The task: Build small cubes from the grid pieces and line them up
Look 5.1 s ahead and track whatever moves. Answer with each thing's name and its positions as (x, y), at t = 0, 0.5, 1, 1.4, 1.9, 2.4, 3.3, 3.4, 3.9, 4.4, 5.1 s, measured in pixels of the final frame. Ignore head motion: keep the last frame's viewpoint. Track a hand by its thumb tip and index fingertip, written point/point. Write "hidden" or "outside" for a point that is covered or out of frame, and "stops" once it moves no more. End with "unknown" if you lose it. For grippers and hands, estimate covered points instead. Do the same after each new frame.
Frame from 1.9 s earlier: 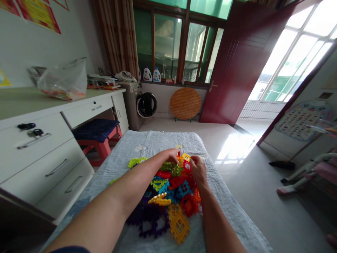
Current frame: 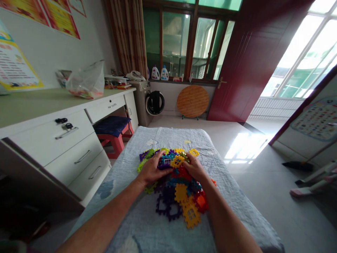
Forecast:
left hand: (173, 170)/(167, 151) (156, 151)/(151, 145) (158, 157)/(160, 156) (171, 144)/(170, 144) (180, 152)/(177, 150) (168, 164)/(167, 154) (155, 158)/(154, 153) (162, 154)/(161, 150) (180, 155)/(176, 156) (167, 166)/(168, 160) (142, 161)/(143, 160)
right hand: (182, 162)/(179, 160) (194, 154)/(194, 153) (181, 162)/(178, 157) (195, 157)/(193, 153) (191, 160)/(189, 156) (188, 159)/(186, 154) (189, 157)/(188, 156) (190, 157)/(189, 156) (191, 160)/(187, 156) (189, 171)/(188, 168) (187, 168)/(188, 164)

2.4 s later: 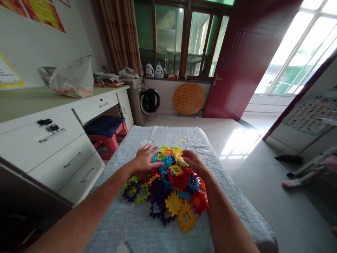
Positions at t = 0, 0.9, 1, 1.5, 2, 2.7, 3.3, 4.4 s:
yellow square grid piece: hidden hidden hidden hidden (181, 167) (186, 165) (186, 165) (196, 155)
left hand: (162, 164)/(161, 154) (149, 158)/(148, 153) (157, 154)/(156, 150) (175, 155)/(171, 155) (162, 166)/(162, 160) (135, 162)/(136, 161) stops
right hand: (183, 158)/(181, 153) (184, 156)/(183, 155) (185, 156)/(184, 155) (186, 158)/(183, 155) (184, 170)/(183, 167) (182, 167)/(183, 163) (188, 161)/(185, 155) (194, 159)/(194, 148)

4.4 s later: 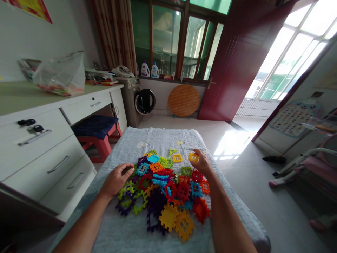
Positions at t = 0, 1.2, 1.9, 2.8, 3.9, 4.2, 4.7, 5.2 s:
yellow square grid piece: (193, 157) (194, 147) (197, 146) stops
left hand: (134, 168)/(134, 167) (134, 169)/(134, 167) (134, 169)/(134, 167) (134, 170)/(134, 168) (135, 171)/(134, 168) (136, 170)/(135, 166) (135, 170)/(136, 167) (147, 159)/(145, 155)
right hand: (192, 161)/(192, 151) (193, 153)/(192, 145) (200, 149)/(197, 140) (199, 151)/(196, 145) (184, 159)/(181, 155) (183, 168)/(179, 165) (185, 168)/(179, 164) (190, 162)/(187, 159)

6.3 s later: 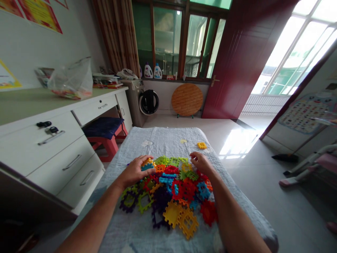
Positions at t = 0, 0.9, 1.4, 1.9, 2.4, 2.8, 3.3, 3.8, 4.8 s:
green square grid piece: hidden (162, 161) (175, 162) (179, 155) (187, 154) (186, 152) (192, 154) (192, 152) (192, 149)
left hand: (154, 170)/(154, 159) (132, 159)/(135, 157) (132, 159)/(135, 157) (132, 159)/(134, 157) (134, 160)/(135, 157) stops
right hand: (192, 161)/(189, 157) (162, 166)/(158, 156) (178, 168)/(174, 158) (182, 162)/(179, 151) (192, 159)/(188, 149) (191, 157)/(185, 149) (194, 159)/(196, 148) (191, 155)/(193, 148) (198, 146)/(196, 138)

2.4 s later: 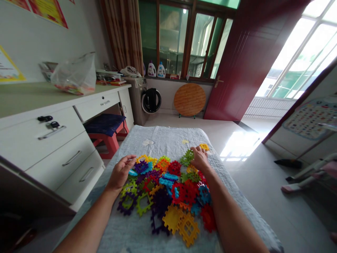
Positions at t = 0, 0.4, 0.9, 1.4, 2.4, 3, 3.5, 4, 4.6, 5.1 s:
green square grid piece: (189, 155) (188, 153) (194, 155) (194, 153) (194, 151) (193, 145) stops
green square grid piece: hidden hidden hidden hidden (193, 177) (193, 177) (193, 177) (193, 177) (193, 177) (193, 170)
right hand: (194, 161)/(190, 150) (193, 159)/(187, 150) (196, 160)/(198, 149) (193, 156)/(195, 149) (201, 147)/(198, 139) (196, 151)/(190, 139) (199, 148)/(195, 137) (196, 151)/(191, 145) (184, 167)/(182, 156) (197, 172)/(190, 158)

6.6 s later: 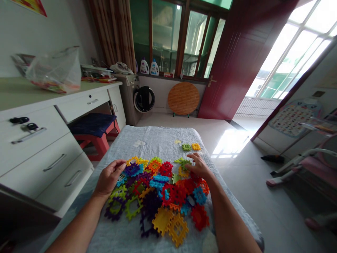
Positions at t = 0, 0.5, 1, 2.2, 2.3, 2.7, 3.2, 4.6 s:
green square grid piece: (186, 164) (187, 164) (189, 161) (186, 146) stops
right hand: (186, 165)/(186, 157) (185, 168)/(186, 160) (188, 165)/(188, 156) (191, 162)/(189, 155) (191, 167)/(189, 164) (196, 164)/(192, 161) (194, 175)/(194, 172) (190, 192)/(185, 180)

